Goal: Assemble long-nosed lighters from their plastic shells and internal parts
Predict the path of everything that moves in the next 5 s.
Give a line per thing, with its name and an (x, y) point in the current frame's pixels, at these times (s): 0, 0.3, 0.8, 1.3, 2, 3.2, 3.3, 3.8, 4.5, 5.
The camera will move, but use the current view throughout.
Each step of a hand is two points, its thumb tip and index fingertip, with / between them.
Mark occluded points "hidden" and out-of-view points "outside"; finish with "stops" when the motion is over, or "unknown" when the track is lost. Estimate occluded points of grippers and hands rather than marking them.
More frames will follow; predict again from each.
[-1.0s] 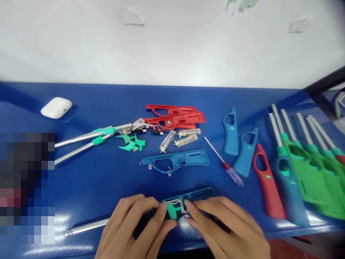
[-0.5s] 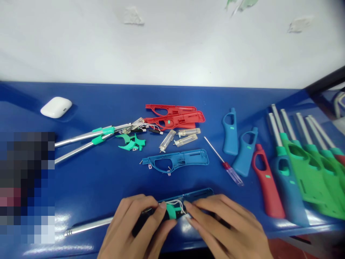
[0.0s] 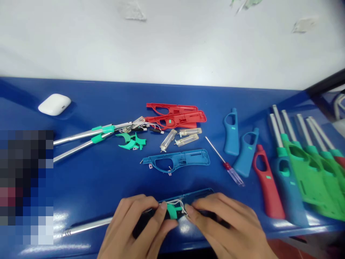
left hand: (160, 219)/(165, 208) (162, 218)/(166, 209) (163, 214)/(166, 208) (161, 217)/(166, 205) (161, 221)/(165, 208) (150, 234)/(168, 211) (149, 232)/(168, 209) (157, 231)/(168, 204) (121, 186)/(141, 174) (137, 168)/(142, 166)
right hand: (204, 222)/(186, 213) (205, 221)/(187, 213) (203, 214)/(188, 212) (195, 213)/(185, 212) (191, 217)/(185, 214) (199, 213)/(183, 208) (198, 215)/(182, 209) (196, 216)/(182, 208) (214, 152)/(196, 143) (204, 141)/(194, 142)

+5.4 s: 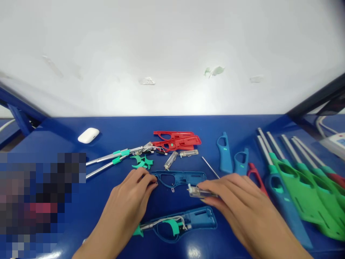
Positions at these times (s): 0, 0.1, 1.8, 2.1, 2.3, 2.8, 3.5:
clear plastic fuel tank: (202, 192) (202, 193) (160, 226) (164, 228) (165, 225) (205, 199) (190, 235)
small metal valve clip: hidden hidden (154, 222) (170, 212) (179, 206) (200, 194) hidden
left hand: (152, 179)/(155, 182) (152, 180)/(155, 182) (149, 219)/(146, 232) unknown
right hand: (208, 199)/(198, 187) (206, 199)/(197, 186) (174, 216)/(164, 215) (175, 218)/(164, 216) (179, 217)/(165, 212) (201, 205)/(194, 197) (195, 219)/(185, 214)

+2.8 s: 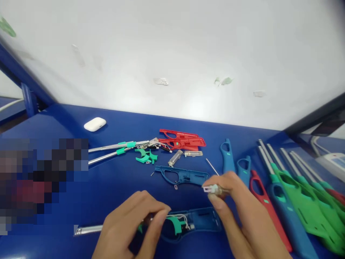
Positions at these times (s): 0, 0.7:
clear plastic fuel tank: (216, 190) (195, 232)
left hand: (167, 210)/(175, 212) (170, 215)/(183, 215)
right hand: (210, 198)/(202, 190) (201, 215)/(188, 212)

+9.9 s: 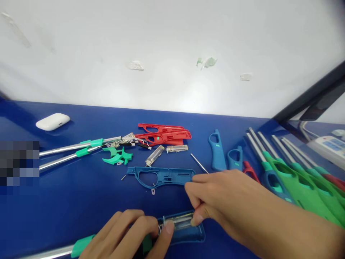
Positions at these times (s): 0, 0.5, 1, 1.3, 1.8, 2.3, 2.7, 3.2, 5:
blue lighter shell cover: (217, 152) (217, 152) (217, 152) (217, 152) (217, 152) (214, 154) (214, 154) (208, 147) (154, 247)
open blue lighter body with metal nozzle and green trigger: hidden hidden (145, 237) (145, 237) (145, 237) (145, 237) (145, 237) (145, 237) (144, 250)
right hand: (204, 206)/(204, 220) (187, 170)/(186, 166) (186, 179)/(183, 167) (183, 192)/(178, 171) (202, 143)/(199, 142) (208, 146)/(225, 149) (213, 150)/(222, 154) (207, 151)/(218, 156) (172, 248)/(167, 221)

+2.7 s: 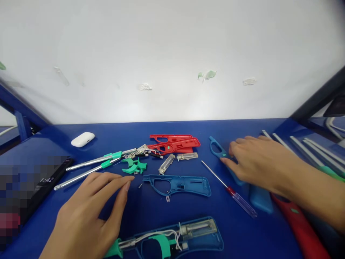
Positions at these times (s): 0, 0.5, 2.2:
blue lighter shell cover: (226, 160) (218, 153) (165, 251)
open blue lighter body with metal nozzle and green trigger: (163, 241) (163, 241) (164, 255)
left hand: (127, 188)/(132, 180) (129, 188)/(135, 182) (123, 250)/(137, 234)
right hand: (224, 156)/(235, 159) (218, 157)/(230, 161) (189, 247)/(183, 226)

